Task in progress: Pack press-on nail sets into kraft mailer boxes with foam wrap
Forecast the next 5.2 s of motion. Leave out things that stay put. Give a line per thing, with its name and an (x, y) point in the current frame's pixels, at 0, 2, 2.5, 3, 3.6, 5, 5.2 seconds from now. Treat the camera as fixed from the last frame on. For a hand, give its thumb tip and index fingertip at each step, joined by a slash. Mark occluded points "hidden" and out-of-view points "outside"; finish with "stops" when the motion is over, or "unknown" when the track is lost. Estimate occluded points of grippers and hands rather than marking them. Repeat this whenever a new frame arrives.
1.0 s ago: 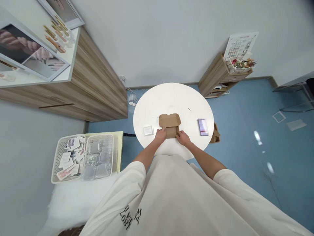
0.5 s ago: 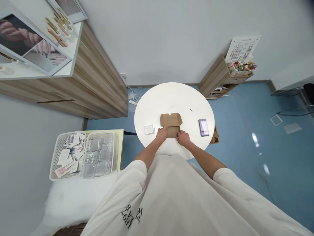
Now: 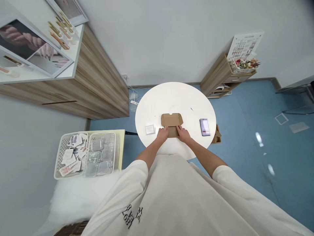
small white wrapped nail case: (150, 129) (174, 132) (171, 131) (171, 132) (171, 132) hidden hidden
left hand: (166, 138)/(169, 128) (172, 132)/(173, 128) (170, 138)/(173, 137) (165, 124)/(160, 120) (162, 119)/(164, 123) (164, 141)/(165, 136) (164, 142)/(166, 137)
right hand: (179, 137)/(176, 126) (179, 137)/(177, 124) (178, 137)/(177, 125) (183, 123)/(183, 122) (185, 119)/(181, 123) (178, 140)/(177, 136) (178, 141)/(177, 136)

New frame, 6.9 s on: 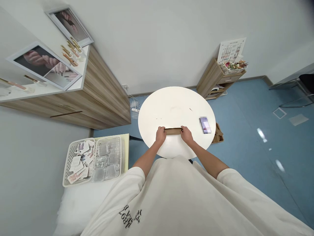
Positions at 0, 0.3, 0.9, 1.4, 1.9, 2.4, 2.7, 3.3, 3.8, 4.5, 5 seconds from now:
kraft mailer box: (173, 131) (173, 131) (173, 131) (173, 131) (172, 131) (172, 131) (172, 131) (171, 132) (170, 132) (176, 134) (210, 131)
left hand: (164, 132)/(166, 129) (165, 133)/(166, 128) (165, 135)/(166, 128) (164, 134)/(166, 129) (164, 133)/(166, 129) (164, 139)/(165, 129) (164, 136)/(163, 128) (165, 139)/(166, 136) (167, 142)/(167, 134) (170, 140)/(168, 132) (194, 137)/(193, 129)
right hand: (182, 131)/(180, 127) (182, 131)/(181, 126) (182, 133)/(181, 125) (182, 132)/(180, 125) (182, 131)/(179, 127) (178, 137)/(179, 128) (178, 135)/(180, 127) (180, 137)/(179, 135) (179, 138)/(177, 135) (181, 139)/(180, 138) (208, 137)/(207, 133)

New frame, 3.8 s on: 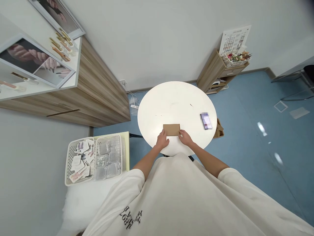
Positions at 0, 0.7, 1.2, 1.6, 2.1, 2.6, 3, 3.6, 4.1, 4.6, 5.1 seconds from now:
kraft mailer box: (171, 130) (177, 131) (213, 128) (250, 129) (274, 132) (274, 132) hidden hidden hidden hidden hidden
left hand: (168, 139)/(167, 131) (171, 138)/(169, 129) (195, 134)/(194, 126) (223, 134)/(224, 127) (236, 136)/(234, 127) (233, 135)/(232, 128) (216, 134)/(215, 126) (183, 140)/(181, 133) (167, 144)/(165, 137) (169, 153)/(165, 146) (150, 162)/(148, 155)
right hand: (179, 135)/(178, 132) (182, 136)/(181, 135) (210, 134)/(208, 130) (238, 135)/(236, 131) (255, 135)/(253, 132) (245, 135)/(242, 131) (230, 131)/(226, 127) (197, 136)/(194, 133) (179, 138)/(176, 135) (179, 143)/(175, 141) (158, 150)/(154, 148)

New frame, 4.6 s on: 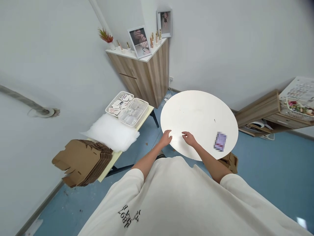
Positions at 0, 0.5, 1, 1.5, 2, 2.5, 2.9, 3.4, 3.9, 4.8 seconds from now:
clear hinged plastic case: hidden hidden (129, 118) (126, 119) (126, 114) (151, 117) (172, 122) (192, 133) (193, 133) (194, 131)
left hand: (171, 136)/(172, 130) (155, 130)/(157, 125) (128, 120)/(128, 116) (123, 120)/(121, 116) (127, 118)/(124, 113) (150, 122)/(152, 116) (169, 126)/(172, 121) (188, 136)/(192, 133) (188, 135)/(190, 131) (191, 130)/(191, 128)
right hand: (184, 136)/(182, 133) (165, 128)/(164, 126) (137, 120)/(136, 118) (130, 119)/(129, 117) (132, 115)/(131, 114) (156, 119)/(157, 119) (176, 124)/(176, 124) (195, 137)/(193, 134) (196, 139)/(195, 136) (197, 133)/(195, 132)

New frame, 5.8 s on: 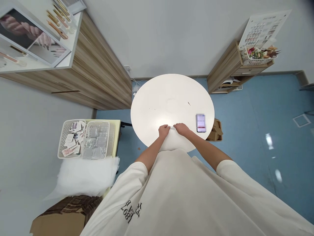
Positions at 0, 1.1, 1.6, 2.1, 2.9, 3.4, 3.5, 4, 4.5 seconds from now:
left hand: (169, 127)/(169, 126) (168, 134)/(166, 128) (168, 136)/(167, 132) (170, 133)/(169, 129) (139, 134)/(138, 130) (97, 142)/(97, 137) (89, 143)/(90, 138) (78, 140)/(76, 139) (82, 137)/(76, 138)
right hand: (178, 129)/(175, 130) (178, 126)/(176, 121) (179, 134)/(175, 132) (176, 132)/(173, 129) (149, 128)/(146, 127) (107, 136)/(106, 136) (100, 138)/(100, 138) (88, 138)/(87, 138) (91, 136)/(90, 136)

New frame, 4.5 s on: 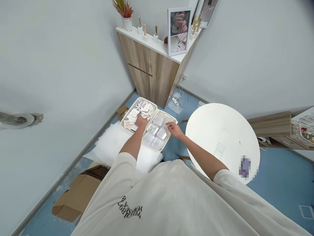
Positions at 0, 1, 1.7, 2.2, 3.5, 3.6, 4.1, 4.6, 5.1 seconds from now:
card of pink press-on nails: hidden (142, 119) (197, 133) (247, 158) (242, 160) (242, 160) (242, 159) stops
left hand: (147, 119)/(142, 116) (147, 122)/(141, 116) (187, 133)/(185, 125) (222, 147)/(222, 144) (220, 159)/(218, 153) (221, 159)/(219, 154) (220, 155)/(218, 150) (220, 149)/(218, 144) (221, 146)/(220, 141)
right hand: (169, 126)/(165, 125) (168, 129)/(164, 128) (193, 131)/(191, 130) (227, 150)/(225, 150) (226, 160)/(224, 158) (226, 160)/(224, 157) (228, 158)/(226, 155) (229, 154)/(227, 148) (231, 152)/(229, 145)

